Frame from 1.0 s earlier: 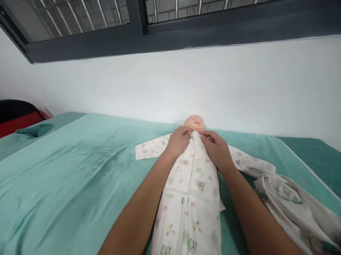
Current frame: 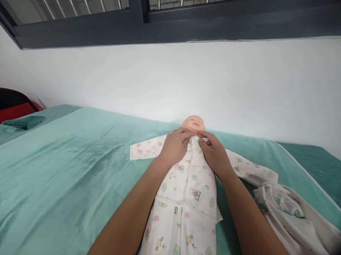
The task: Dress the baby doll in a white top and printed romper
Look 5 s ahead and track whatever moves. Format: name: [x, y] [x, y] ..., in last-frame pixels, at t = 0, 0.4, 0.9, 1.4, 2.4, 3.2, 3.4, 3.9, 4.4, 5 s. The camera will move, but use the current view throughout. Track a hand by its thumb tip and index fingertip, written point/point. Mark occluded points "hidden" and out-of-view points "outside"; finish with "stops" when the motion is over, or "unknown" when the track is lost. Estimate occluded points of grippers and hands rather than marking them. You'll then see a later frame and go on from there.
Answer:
left hand: [187, 137]/[200, 135] [186, 141]/[202, 139] [190, 138]/[203, 134] [190, 141]/[192, 147] [187, 148]/[194, 145] [187, 148]/[192, 147] [187, 148]/[192, 147] [185, 148]/[195, 147] [183, 148]/[196, 148] [182, 150]/[196, 153]
right hand: [200, 139]/[197, 132] [201, 139]/[197, 133] [202, 140]/[200, 134] [203, 143]/[197, 150] [197, 160]/[192, 151] [197, 158]/[192, 152] [197, 158]/[191, 152] [197, 158]/[192, 153] [196, 158]/[193, 154] [197, 159]/[197, 147]

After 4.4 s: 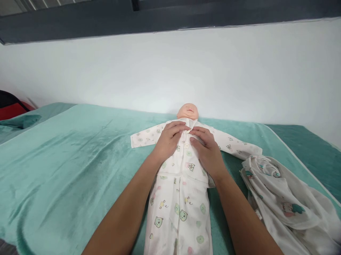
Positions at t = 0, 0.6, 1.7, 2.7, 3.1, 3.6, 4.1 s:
left hand: [180, 131]/[191, 130] [179, 133]/[192, 134] [186, 145]/[187, 147] [186, 145]/[186, 148] [186, 147]/[184, 149] [188, 146]/[191, 146] [189, 146]/[186, 147]
right hand: [192, 138]/[188, 135] [192, 138]/[192, 128] [193, 136]/[195, 150] [192, 137]/[193, 148] [190, 139]/[195, 151] [192, 136]/[198, 149] [193, 138]/[195, 134]

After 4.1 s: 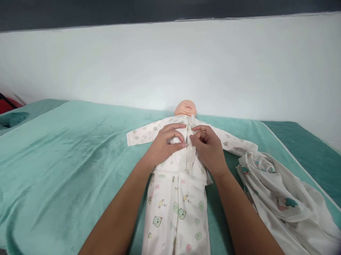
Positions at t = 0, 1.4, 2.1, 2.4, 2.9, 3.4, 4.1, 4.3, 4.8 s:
printed long-sleeved baby top: [184, 150] [178, 149] [169, 144] [151, 137] [157, 150] [152, 152] stops
left hand: [187, 143]/[184, 144] [176, 134]/[177, 134] [164, 129]/[163, 130] [139, 126]/[140, 124] [161, 127]/[167, 119] [150, 127]/[157, 120] [157, 132]/[157, 123] stops
right hand: [191, 136]/[193, 131] [208, 143]/[201, 126] [207, 132]/[206, 124] [207, 136]/[201, 127] [208, 136]/[206, 126] [218, 137]/[214, 127] [216, 137]/[212, 130] [214, 135]/[208, 123] [161, 130]/[157, 124]

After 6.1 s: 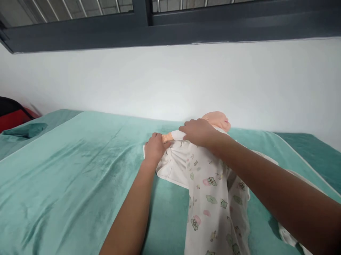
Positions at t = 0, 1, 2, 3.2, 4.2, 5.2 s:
baby doll: [216, 123] [195, 123] [193, 124] [189, 143] stops
printed long-sleeved baby top: [174, 163] [231, 173] [231, 166] [233, 173] stops
printed baby romper pants: [216, 202] [216, 202] [216, 202] [202, 198] [204, 214] [201, 227]
left hand: [169, 141]/[163, 138] [155, 142]/[156, 134] [217, 145]/[217, 142] [187, 133]/[185, 131] [203, 141]/[192, 152] [182, 166]/[170, 170]
right hand: [185, 136]/[185, 134] [232, 153]/[224, 140] [239, 148]/[233, 144] [215, 145]/[212, 137] [199, 157]/[207, 156] [209, 176]/[221, 181]

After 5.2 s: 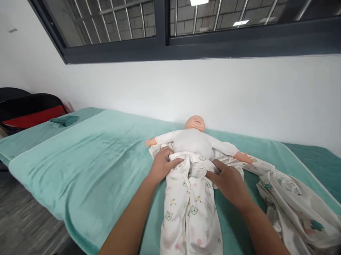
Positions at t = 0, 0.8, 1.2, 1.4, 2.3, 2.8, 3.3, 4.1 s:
printed baby romper pants: [191, 202] [191, 205] [190, 205] [190, 205] [188, 213] [190, 218] outside hidden
left hand: [182, 157]/[172, 160] [179, 170]/[174, 162] [169, 173]/[165, 174] [172, 177]/[170, 174] outside/[175, 198] [180, 250]/[180, 219] outside unknown
right hand: [206, 169]/[215, 174] [203, 187]/[208, 179] [211, 192]/[216, 200] [208, 193]/[212, 192] outside/[201, 217] outside/[207, 245] outside unknown

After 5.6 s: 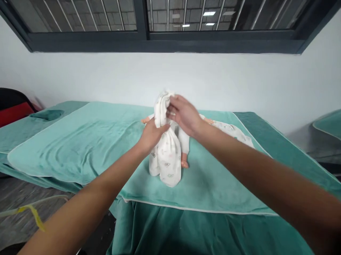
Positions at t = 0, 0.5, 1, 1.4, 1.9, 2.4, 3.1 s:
baby doll: [183, 135] [183, 135] [166, 110] [135, 107] [132, 109] [132, 113] [132, 113]
printed long-sleeved baby top: [199, 128] [199, 128] [199, 128] [199, 128] [199, 128] [180, 124] [199, 134]
printed baby romper pants: [166, 145] [153, 152] [149, 148] [149, 148] [149, 148] [155, 153] [176, 151]
left hand: [170, 122]/[166, 114] [157, 127]/[154, 121] [166, 110]/[168, 114] [132, 106]/[134, 111] [126, 111]/[126, 116] [161, 137]/[162, 135] [184, 127]/[186, 127]
right hand: [168, 94]/[169, 101] [179, 109]/[184, 102] [171, 99]/[175, 102] [143, 95]/[149, 96] [144, 99]/[148, 102] [178, 117]/[181, 116] [203, 132]/[201, 129]

